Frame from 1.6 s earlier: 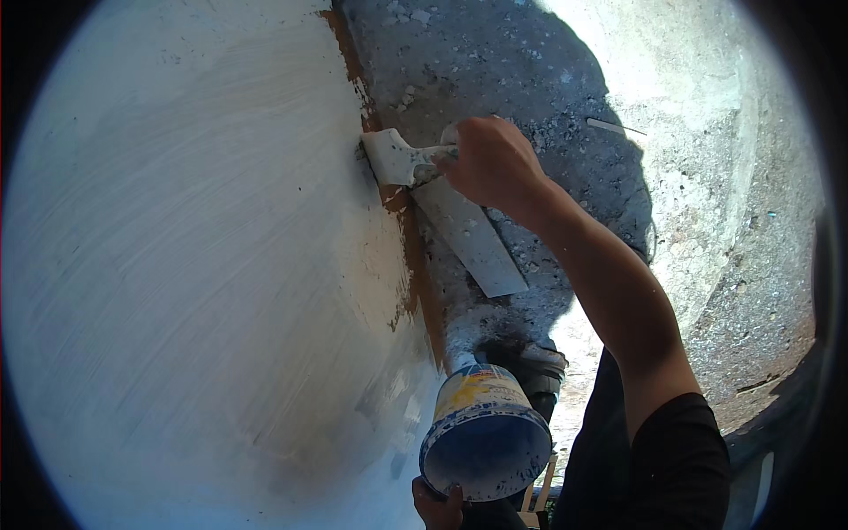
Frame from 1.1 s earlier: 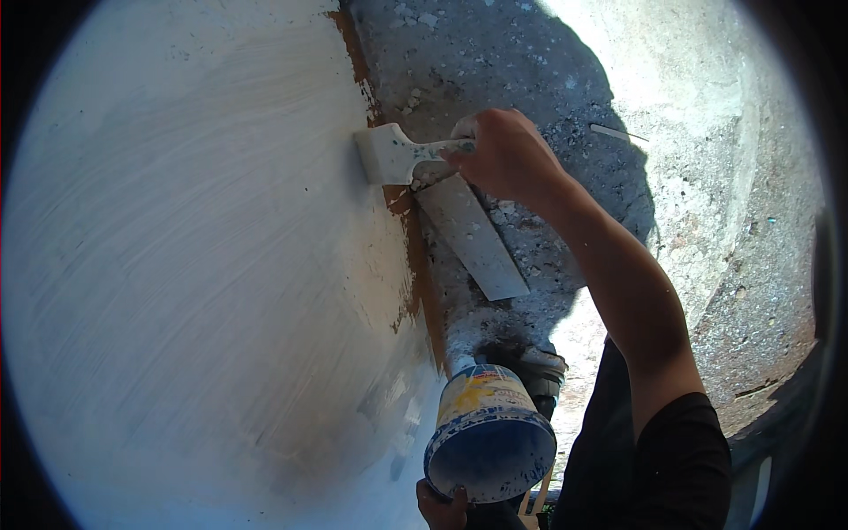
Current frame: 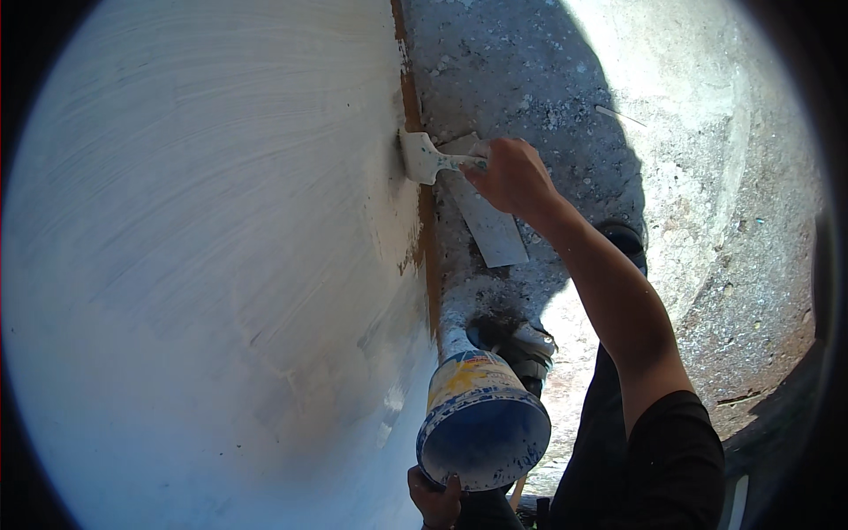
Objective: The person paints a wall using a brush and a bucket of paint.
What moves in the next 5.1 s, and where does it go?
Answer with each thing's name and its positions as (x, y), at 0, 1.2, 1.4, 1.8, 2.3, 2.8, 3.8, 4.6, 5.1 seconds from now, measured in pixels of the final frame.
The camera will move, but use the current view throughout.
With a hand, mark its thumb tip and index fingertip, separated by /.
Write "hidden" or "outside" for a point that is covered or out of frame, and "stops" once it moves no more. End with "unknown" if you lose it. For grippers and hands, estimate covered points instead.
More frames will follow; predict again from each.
wide white paintbrush: (435, 159) (537, 307) (471, 285) (471, 247) (446, 259) (518, 229) (401, 175) (417, 182) (411, 177)
blue paint bucket with yellow label: (482, 424) (421, 301) (420, 271) (434, 252) (419, 257) (428, 319) (468, 376) (480, 382) (486, 387)
left hand: (455, 474)/(430, 466) (396, 345)/(375, 339) (386, 323)/(360, 313) (410, 303)/(385, 296) (402, 301)/(374, 298) (404, 370)/(384, 364) (440, 432)/(418, 427) (451, 439)/(430, 433) (457, 442)/(434, 436)
right hand: (471, 171)/(486, 167) (610, 336)/(616, 318) (517, 318)/(529, 308) (511, 287)/(525, 279) (476, 289)/(484, 272) (577, 261)/(580, 246) (444, 199)/(459, 190) (447, 205)/(462, 194) (439, 198)/(454, 186)

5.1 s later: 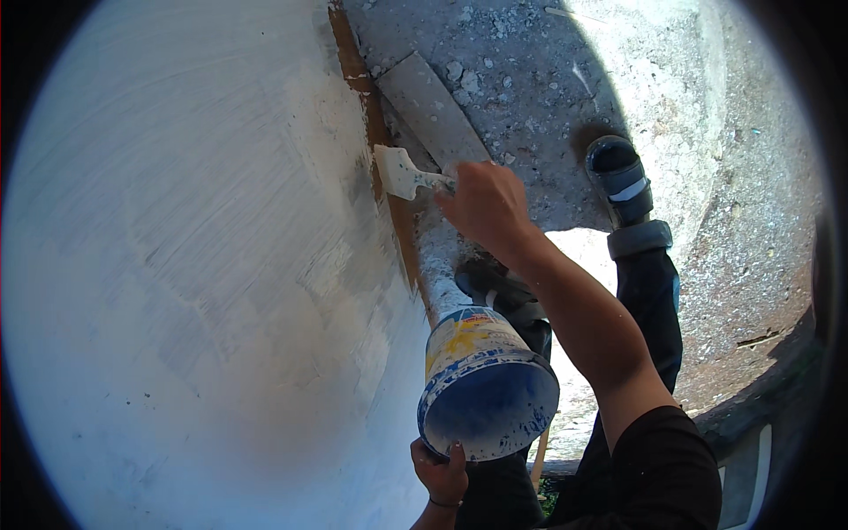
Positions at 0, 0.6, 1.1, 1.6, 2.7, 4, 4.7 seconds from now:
wide white paintbrush: (412, 176) (402, 187) (404, 194) (450, 222) (539, 238) (392, 213) (413, 209)
blue paint bucket with yellow label: (486, 387) (485, 391) (482, 395) (463, 366) (490, 259) (438, 374) (449, 378)
left hand: (458, 442)/(434, 436) (458, 443)/(435, 438) (455, 447)/(434, 443) (437, 410)/(417, 406) (478, 310)/(448, 309) (411, 420)/(394, 420) (419, 430)/(398, 429)
right hand: (439, 198)/(454, 185) (436, 199)/(452, 190) (448, 208)/(462, 202) (500, 236)/(504, 222) (578, 285)/(591, 265) (433, 232)/(439, 220) (440, 238)/(448, 228)

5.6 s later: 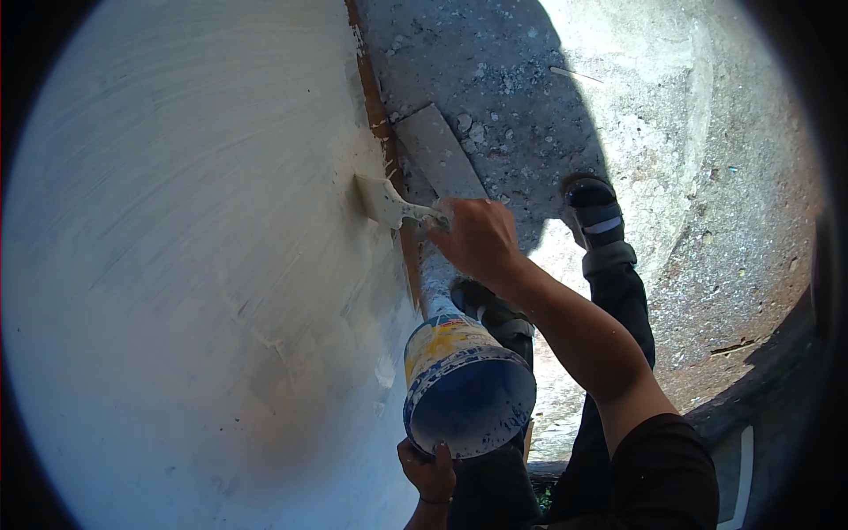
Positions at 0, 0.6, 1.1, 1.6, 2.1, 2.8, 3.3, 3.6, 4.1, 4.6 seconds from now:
wide white paintbrush: (399, 208) (401, 226) (538, 331) (536, 280) (536, 290) (518, 301) (576, 240) (496, 181) (419, 181) (427, 179)
blue paint bucket with yellow label: (469, 388) (466, 387) (483, 307) (497, 292) (496, 282) (505, 278) (469, 284) (452, 320) (466, 353) (469, 347)
left hand: (442, 441)/(421, 438) (440, 440)/(418, 435) (456, 364)/(430, 360) (474, 357)/(443, 350) (482, 336)/(456, 335) (492, 326)/(468, 328) (450, 337)/(435, 338) (432, 367)/(422, 367) (444, 398)/(429, 398) (445, 399)/(432, 397)
right hand: (435, 234)/(443, 218) (447, 249)/(459, 236) (618, 366)/(633, 353) (579, 305)/(585, 308) (576, 317)/(585, 301) (574, 293)/(584, 284) (647, 274)/(651, 260) (549, 195)/(555, 183) (452, 190)/(460, 185) (456, 191)/(464, 185)

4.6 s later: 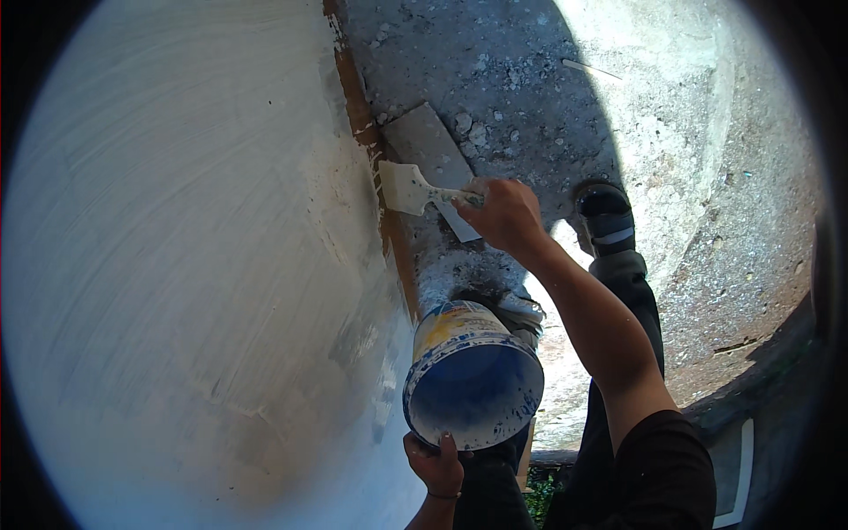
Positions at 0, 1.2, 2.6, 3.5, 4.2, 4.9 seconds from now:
wide white paintbrush: (423, 192) (392, 215) (583, 497) (565, 422) (551, 354) (634, 232)
blue paint bucket with yellow label: (472, 378) (480, 408) (486, 403) (506, 420) (531, 332) (478, 298)
left hand: (447, 433)/(433, 430) (454, 459)/(436, 455) (466, 449)/(445, 445) (492, 465)/(458, 466) (517, 386)/(481, 394) (468, 360)/(453, 360)
right hand: (457, 207)/(466, 197) (441, 230)/(451, 211) (662, 524)/(685, 498) (608, 450)/(637, 437) (626, 350)/(633, 336) (737, 272)/(731, 243)

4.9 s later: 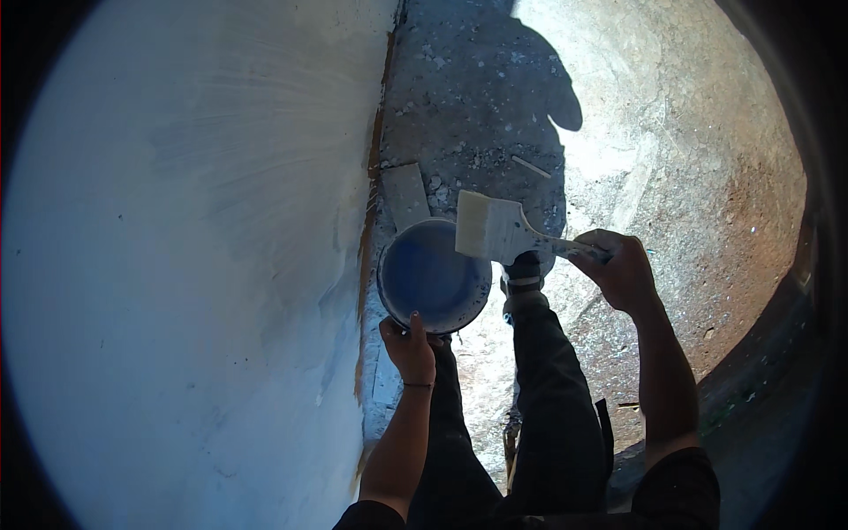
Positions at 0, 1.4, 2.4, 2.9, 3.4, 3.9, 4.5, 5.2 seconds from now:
wide white paintbrush: (522, 236) (395, 201) (394, 218) (408, 195) (405, 186) (397, 197) stops
blue paint bucket with yellow label: (435, 276) (413, 350) (404, 360) stops
left hand: (422, 313)/(410, 315) (386, 392)/(366, 387) (378, 401)/(357, 399) (380, 403)/(360, 398) (377, 406)/(354, 396) (381, 401)/(355, 393) (377, 401)/(351, 393) (381, 404)/(361, 401)
right hand: (573, 255)/(575, 247) (417, 222)/(423, 216) (418, 240)/(425, 237) (420, 216)/(430, 213) (416, 210)/(424, 208) (410, 219)/(420, 220) (417, 217)/(425, 218) (408, 215)/(418, 213)

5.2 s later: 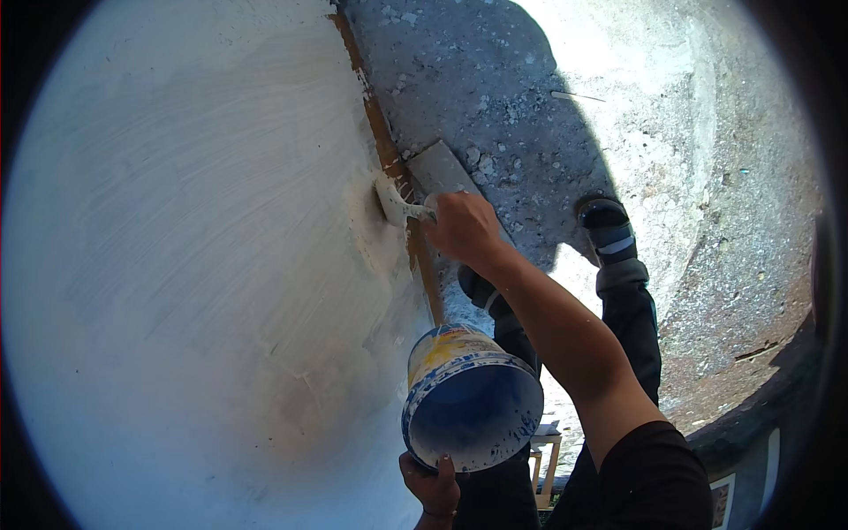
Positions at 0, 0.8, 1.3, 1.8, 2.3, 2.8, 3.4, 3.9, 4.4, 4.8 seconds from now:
wide white paintbrush: (403, 207) (527, 376) (500, 330) (530, 379) (524, 367) (562, 347) (561, 310) (735, 143) (321, 149) (214, 138)
blue paint bucket with yellow label: (472, 400) (484, 338) (450, 358) (477, 355) (471, 345) (487, 332) (455, 321) (428, 356) (444, 422) (484, 433)
left hand: (443, 456)/(424, 452) (451, 401)/(427, 397) (442, 426)/(408, 419) (474, 428)/(430, 423) (473, 410)/(437, 409) (485, 401)/(447, 406) (463, 394)/(424, 397) (402, 431)/(389, 425) (415, 486)/(397, 478) (445, 503)/(415, 492)
right hand: (431, 221)/(445, 214) (592, 424)/(611, 415) (548, 364)/(568, 352) (596, 445)/(620, 418) (605, 411)/(611, 371) (628, 403)/(650, 352) (648, 352)/(678, 287) (788, 408)/(765, 363) (406, 132)/(446, 116) (257, 103)/(305, 93)

